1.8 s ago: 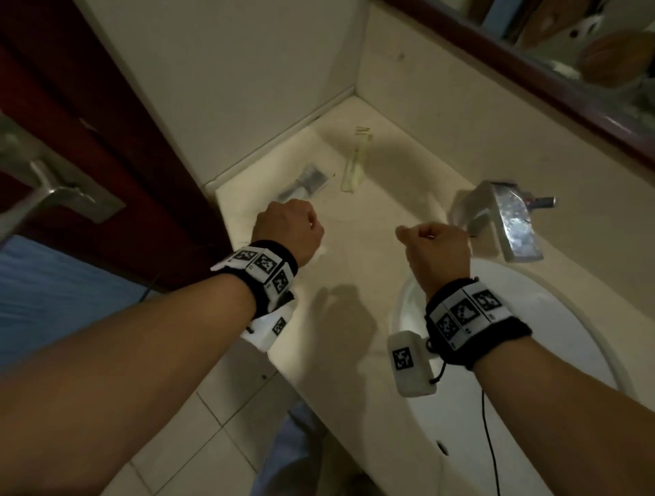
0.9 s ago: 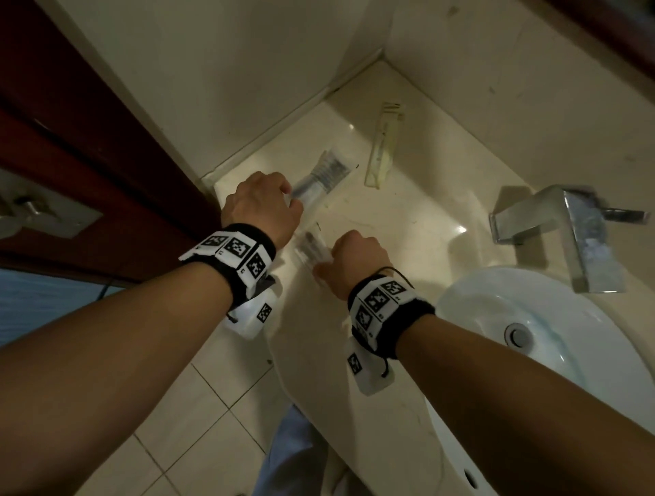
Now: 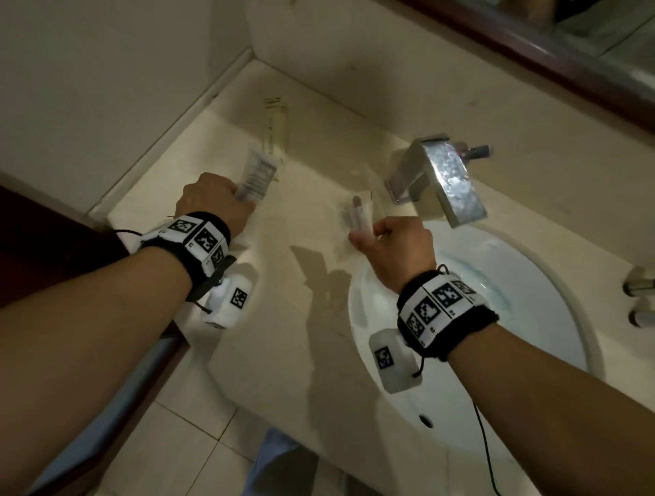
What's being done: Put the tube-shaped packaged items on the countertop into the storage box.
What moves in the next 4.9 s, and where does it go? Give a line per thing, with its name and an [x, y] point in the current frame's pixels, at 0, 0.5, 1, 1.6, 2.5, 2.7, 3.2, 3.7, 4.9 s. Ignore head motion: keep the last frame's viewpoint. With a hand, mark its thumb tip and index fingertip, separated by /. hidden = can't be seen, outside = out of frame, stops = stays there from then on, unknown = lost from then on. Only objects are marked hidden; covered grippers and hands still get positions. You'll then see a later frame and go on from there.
long translucent packet with gray item: [255, 180] [439, 192] outside outside outside outside outside outside outside
small white translucent sachet: [354, 220] [522, 260] outside outside outside outside outside outside hidden
left hand: [254, 201]/[241, 205] [439, 193]/[423, 198] outside outside outside outside outside outside outside
right hand: [352, 230]/[372, 248] [505, 267]/[509, 289] outside outside outside outside outside outside outside

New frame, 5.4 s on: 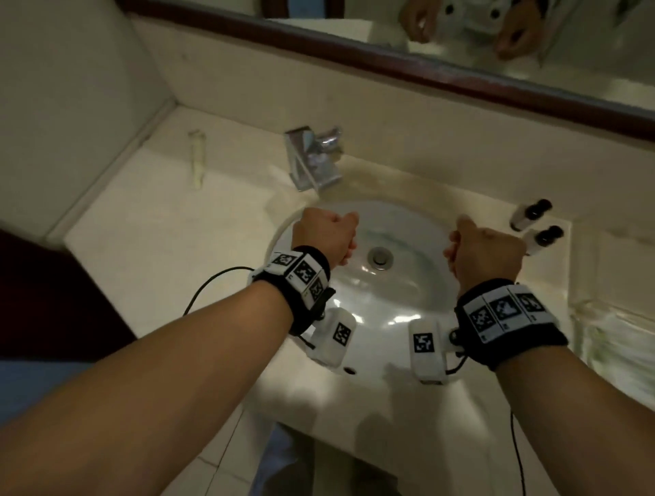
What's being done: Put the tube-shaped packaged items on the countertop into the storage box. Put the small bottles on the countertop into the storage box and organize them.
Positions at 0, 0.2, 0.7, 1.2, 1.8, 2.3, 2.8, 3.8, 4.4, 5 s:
long pale yellow packet: [196, 157] [196, 157] [196, 157] [195, 151] [212, 129] [321, 54] [605, 194] [640, 380] stops
left hand: [354, 210]/[355, 233] [268, 201]/[272, 220] [192, 182]/[191, 191] [202, 177]/[188, 185] [200, 151]/[201, 156] [299, 103]/[294, 116] [541, 228]/[536, 236] [616, 367]/[606, 357] [594, 260]/[575, 254] [566, 241]/[557, 223]
right hand: [459, 216]/[448, 243] [381, 195]/[372, 219] [271, 146]/[268, 174] [283, 129]/[278, 156] [307, 137]/[303, 169] [444, 153]/[428, 187] outside outside outside outside/[647, 242]

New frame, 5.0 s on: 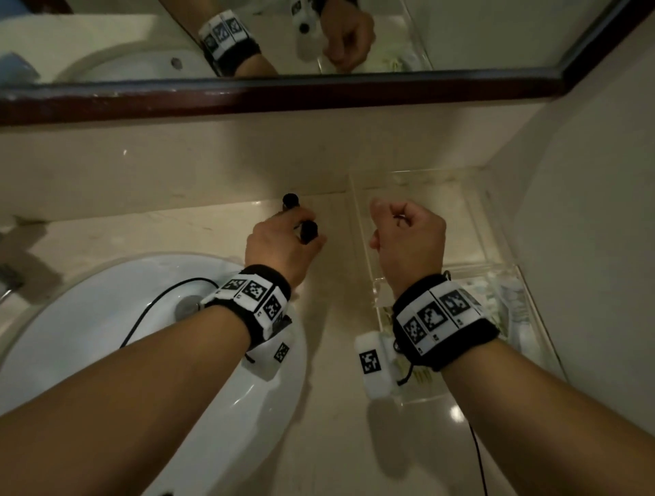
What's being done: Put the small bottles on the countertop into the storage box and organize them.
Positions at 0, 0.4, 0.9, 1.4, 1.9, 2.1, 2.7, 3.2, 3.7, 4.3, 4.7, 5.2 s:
small dark bottle with white label: [307, 231] [292, 238] [241, 235] [248, 250] [381, 275] [419, 289] [436, 307] [423, 315] [427, 323] [476, 359] [478, 370] [480, 367]
small dark bottle with white label: [291, 204] [291, 204] [290, 205] [302, 211] [470, 264] [489, 296] [458, 389] [433, 391] [432, 391] [470, 405] stops
left hand: [323, 232]/[312, 214] [304, 240]/[297, 224] [255, 234]/[242, 226] [261, 247]/[246, 238] [395, 274]/[386, 258] [434, 289]/[430, 260] [454, 303]/[445, 279] [439, 313]/[431, 290] [442, 322]/[439, 300] [490, 372]/[474, 360] [486, 386]/[478, 375] [489, 378]/[486, 366]
right hand: [377, 198]/[371, 216] [326, 190]/[334, 203] [265, 208]/[287, 192] [294, 200]/[309, 212] [474, 246]/[469, 264] [494, 280]/[491, 300] [452, 379]/[454, 378] [430, 385]/[421, 367] [426, 379]/[418, 359] [526, 339]/[523, 344] [531, 333]/[526, 336] [526, 340]/[523, 345]

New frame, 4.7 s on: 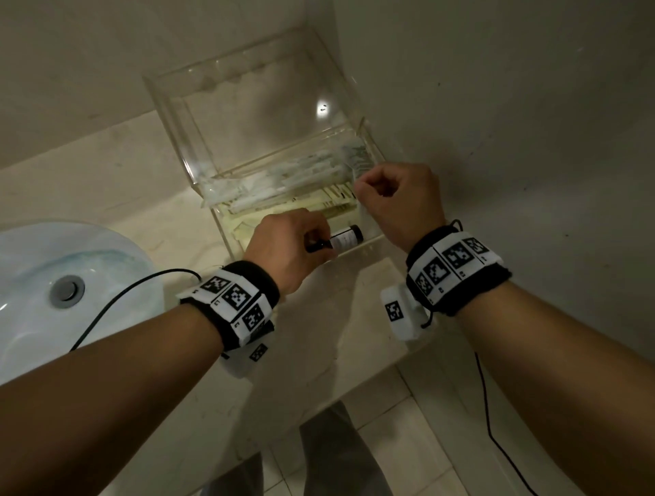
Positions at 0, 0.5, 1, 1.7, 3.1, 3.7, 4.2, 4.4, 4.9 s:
small dark bottle with white label: [337, 240] [341, 238] [311, 231] stops
left hand: [336, 250]/[326, 242] [338, 241]/[338, 232] [293, 239]/[274, 217] [326, 231]/[284, 174] [324, 229]/[284, 173] [322, 247]/[282, 178] [321, 243]/[282, 178] [318, 237]/[282, 176] [326, 240]/[289, 176]
right hand: [358, 181]/[356, 186] [362, 192]/[363, 199] [362, 193]/[370, 179] [302, 217]/[305, 162] [297, 219]/[297, 166] [290, 221]/[291, 165] [288, 219]/[291, 166] [289, 214]/[292, 164] [300, 221]/[301, 167]

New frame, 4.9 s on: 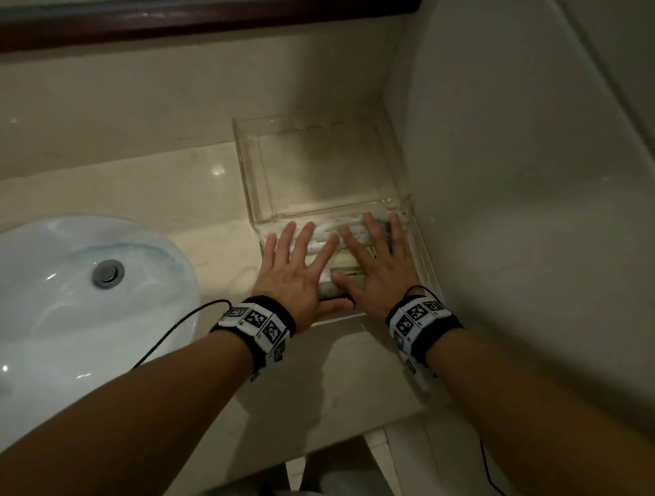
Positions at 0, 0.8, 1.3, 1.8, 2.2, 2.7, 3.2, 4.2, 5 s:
clear acrylic storage box drawer: [340, 263] [340, 263] [340, 263] [339, 265] [338, 258] [336, 247] [335, 247] [332, 230] [327, 207]
left hand: [355, 300]/[334, 232] [325, 256]/[304, 218] [278, 269]/[269, 250] [274, 285]/[271, 308] [273, 276]/[271, 299] [271, 264]/[269, 287] [270, 264]/[267, 285] [268, 243]/[265, 268] [307, 246]/[273, 238]
right hand: [335, 275]/[347, 226] [370, 246]/[380, 213] [387, 257]/[382, 252] [394, 270]/[423, 258] [395, 260]/[423, 258] [395, 250]/[419, 250] [397, 264]/[387, 238] [399, 244]/[391, 208] [385, 215]/[403, 200]

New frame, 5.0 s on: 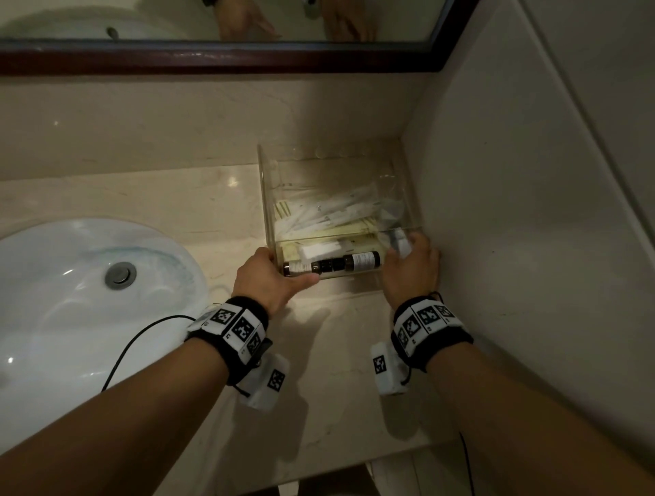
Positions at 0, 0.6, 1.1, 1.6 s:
clear acrylic storage box drawer: [340, 235] [336, 215] [332, 202] [331, 198]
left hand: [318, 271]/[285, 260] [304, 262]/[274, 211] [296, 243]/[281, 211] [297, 241]/[280, 215]
right hand: [394, 249]/[412, 236] [358, 261]/[383, 208] [364, 239]/[380, 198] [361, 235]/[379, 203]

